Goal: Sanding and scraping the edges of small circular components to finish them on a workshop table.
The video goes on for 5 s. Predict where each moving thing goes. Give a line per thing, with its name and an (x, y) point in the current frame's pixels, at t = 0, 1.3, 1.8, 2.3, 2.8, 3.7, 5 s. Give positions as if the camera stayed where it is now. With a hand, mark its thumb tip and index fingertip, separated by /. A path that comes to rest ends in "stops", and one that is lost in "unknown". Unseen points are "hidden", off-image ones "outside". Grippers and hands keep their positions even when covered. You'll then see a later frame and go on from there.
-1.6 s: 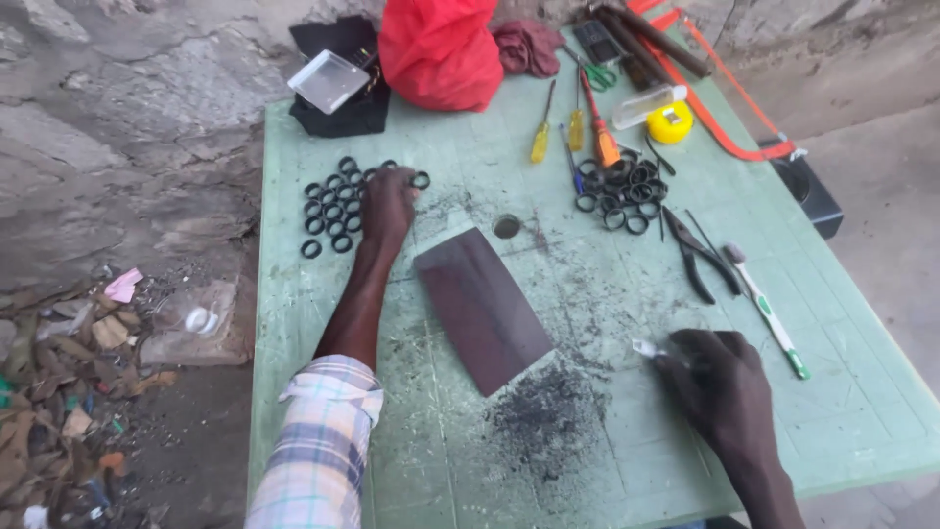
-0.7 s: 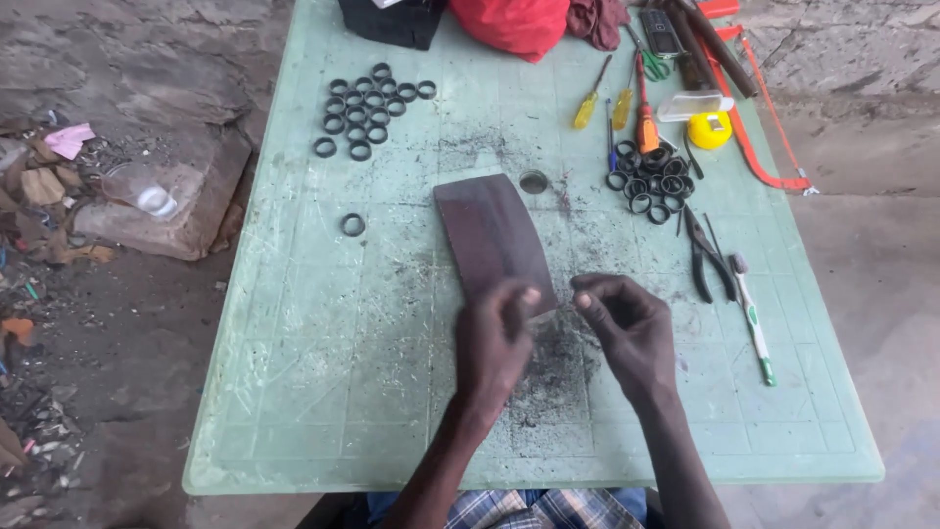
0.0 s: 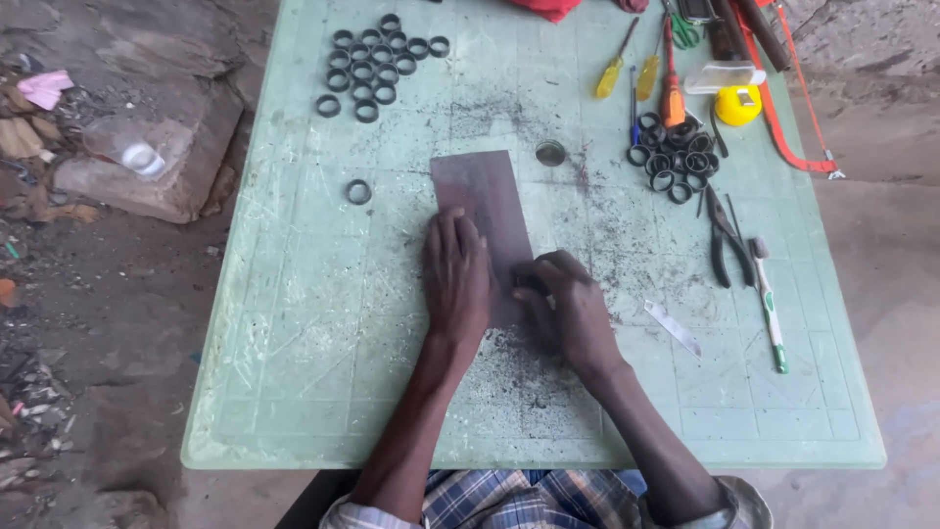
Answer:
black ring: (524, 282) hidden hidden (495, 142) (515, 224) hidden hidden
left hand: (481, 243)/(472, 230) (480, 232)/(456, 190) stops
right hand: (513, 289)/(515, 273) (509, 218)/(517, 227) (488, 170)/(490, 165) (498, 143)/(495, 155) (529, 219)/(537, 193) (514, 211)/(509, 218) (521, 310)/(525, 299)

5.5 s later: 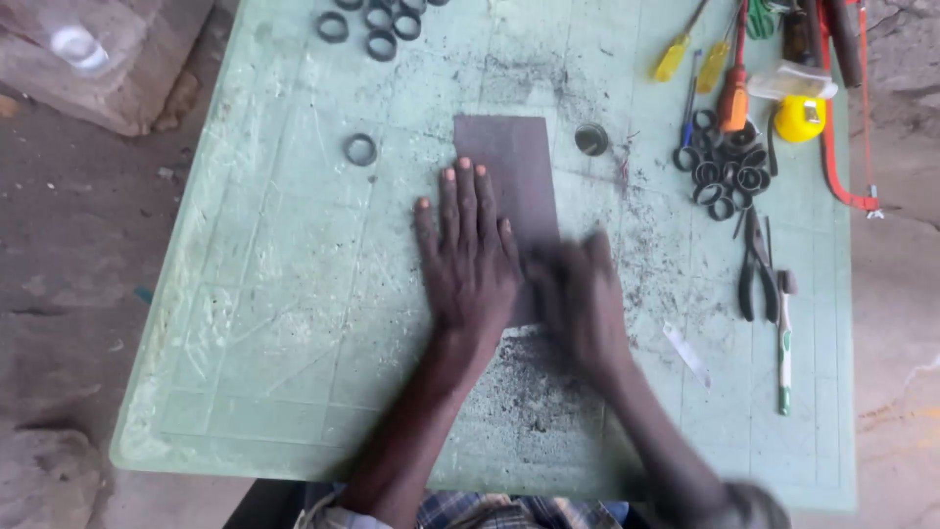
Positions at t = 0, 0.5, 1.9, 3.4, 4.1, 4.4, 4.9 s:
right hand: (531, 273)/(540, 259) (526, 176)/(550, 161) (557, 217)/(564, 233) (574, 267)/(560, 270) (542, 283)/(544, 273) (519, 194)/(524, 192) (515, 138)/(513, 130)

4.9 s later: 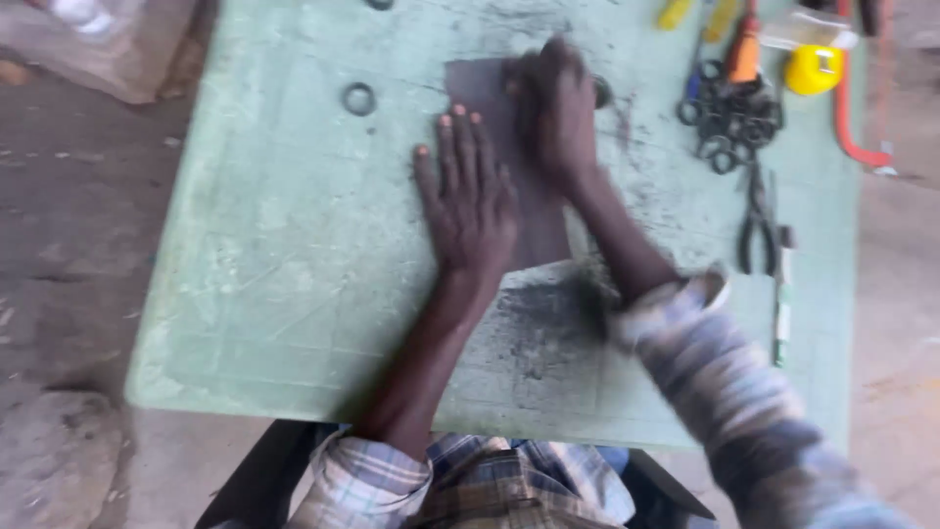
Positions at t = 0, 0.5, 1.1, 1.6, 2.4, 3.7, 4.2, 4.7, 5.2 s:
black ring: hidden hidden hidden hidden (605, 218) (628, 284) (607, 291) (628, 291) (628, 297)
dark maroon sandpaper sheet: (508, 165) (503, 163) (497, 154) (504, 163) (554, 166) stops
small metal scraper blade: (687, 294) (687, 294) (687, 294) (687, 294) (687, 294) hidden (681, 306) (632, 313) (620, 310)
left hand: (505, 169)/(474, 118) (500, 164)/(469, 112) (497, 159)/(463, 107) (501, 166)/(471, 116) (609, 252)/(623, 194) (630, 307)/(636, 266) (622, 317)/(607, 269) (631, 304)/(637, 265) (624, 297)/(631, 296)
right hand: (516, 80)/(514, 72) (507, 62)/(504, 63) (537, 92)/(544, 51) (505, 2)/outside (716, 249)/(718, 238) (701, 305)/(696, 295) (704, 316)/(706, 299) (658, 313)/(634, 364) (624, 285)/(616, 317)

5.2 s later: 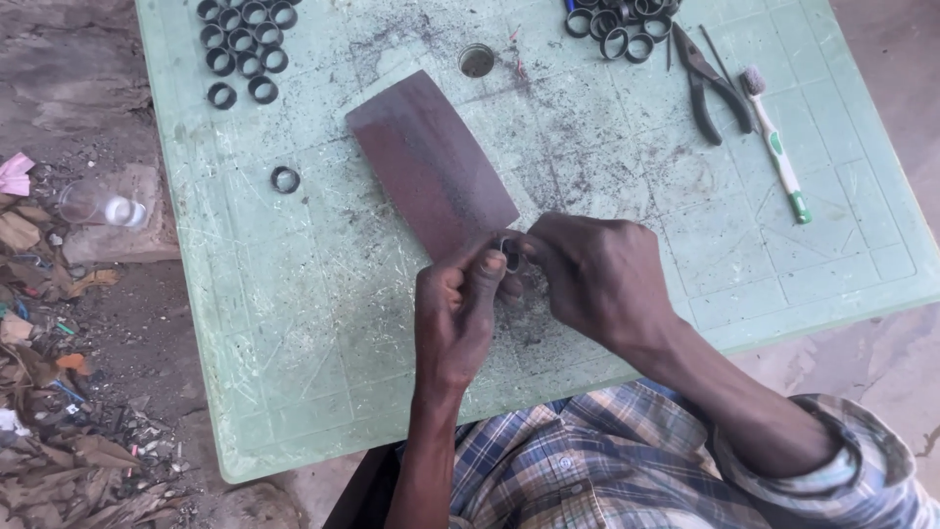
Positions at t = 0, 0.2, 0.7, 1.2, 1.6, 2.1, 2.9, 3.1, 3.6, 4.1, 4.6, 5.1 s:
small metal scraper blade: (523, 263) (525, 262) (532, 260) (540, 258) (535, 258) (535, 266) (548, 271) (540, 269) (577, 217) (525, 259) (523, 266) hidden
left hand: (495, 255)/(523, 247) (498, 246)/(512, 209) (500, 252)/(533, 244) (512, 256)/(532, 233) (507, 263)/(536, 243) (495, 252)/(520, 227) (508, 274)/(529, 234) (511, 277)/(535, 239) (492, 263)/(507, 217) (504, 272)/(523, 241) (499, 267)/(519, 236) (480, 252)/(524, 245)
right hand: (524, 238)/(533, 268) (539, 253)/(544, 299) (530, 239)/(539, 268) (546, 241)/(559, 301) (536, 240)/(552, 281) (544, 250)/(550, 295) (557, 251)/(561, 309) (546, 250)/(556, 306) (590, 211)/(573, 252) (535, 243)/(545, 284) (532, 248)/(545, 289) (531, 241)/(544, 271)

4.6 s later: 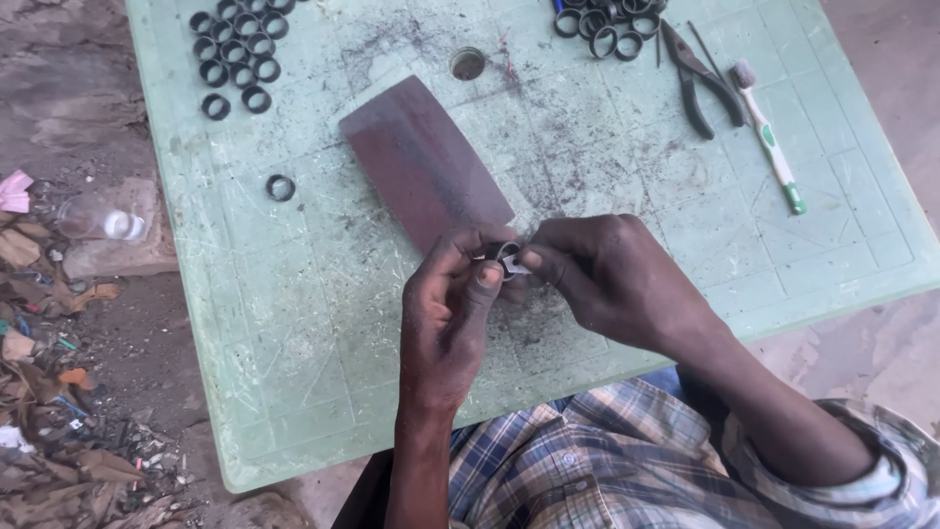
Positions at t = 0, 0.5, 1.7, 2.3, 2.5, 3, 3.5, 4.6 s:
small metal scraper blade: (515, 266) hidden (520, 232) (516, 264) (517, 262) (527, 274) (532, 253) (530, 290)
left hand: (491, 268)/(511, 237) (472, 253)/(516, 245) (523, 277)/(499, 229) (492, 273)/(509, 240) (495, 278)/(514, 246) (501, 272)/(528, 245) (475, 261)/(503, 233) (507, 283)/(525, 247)
right hand: (524, 248)/(538, 288) (523, 241)/(537, 270) (518, 246)/(511, 270) (522, 246)/(538, 290) (526, 249)/(542, 285) (536, 251)/(555, 303) (546, 236)/(550, 285) (532, 265)/(547, 325)

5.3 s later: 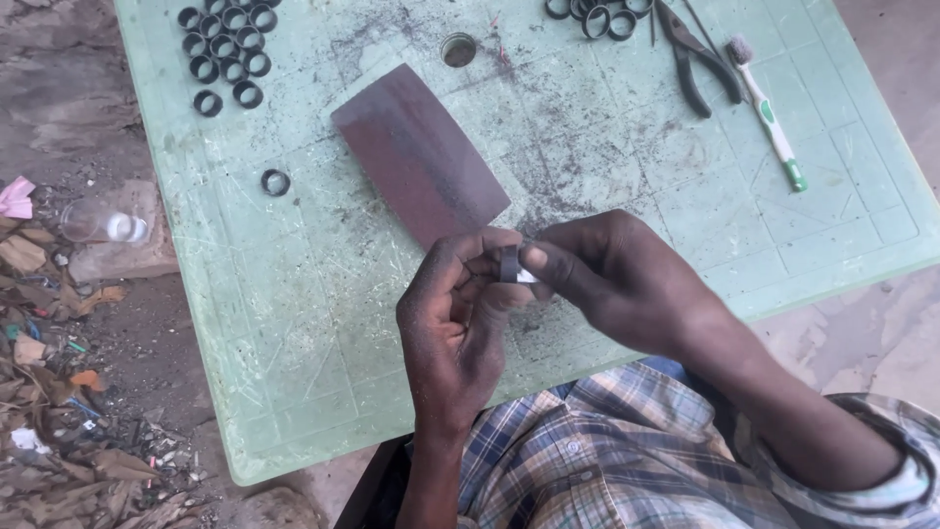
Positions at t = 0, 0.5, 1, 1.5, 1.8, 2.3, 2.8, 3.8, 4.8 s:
black ring: (510, 264) (507, 260) (496, 260) (492, 260) (497, 259) (504, 264) (502, 259) (484, 250) (494, 254)
small metal scraper blade: (526, 275) (527, 277) (542, 230) (516, 271) (520, 255) (518, 239) (509, 242) (501, 248) (548, 222)
left hand: (516, 277)/(512, 238) (496, 269)/(518, 241) (482, 263)/(504, 234) (491, 271)/(505, 229) (487, 272)/(515, 234) (480, 264)/(522, 239) (473, 250)/(528, 250) (480, 267)/(489, 222) (494, 272)/(490, 228)
right hand: (528, 248)/(536, 306) (529, 247)/(544, 311) (553, 230)/(553, 279) (534, 268)/(551, 317) (526, 246)/(525, 268) (538, 224)/(529, 250) (523, 237)/(509, 239) (523, 256)/(537, 269) (576, 221)/(585, 234)

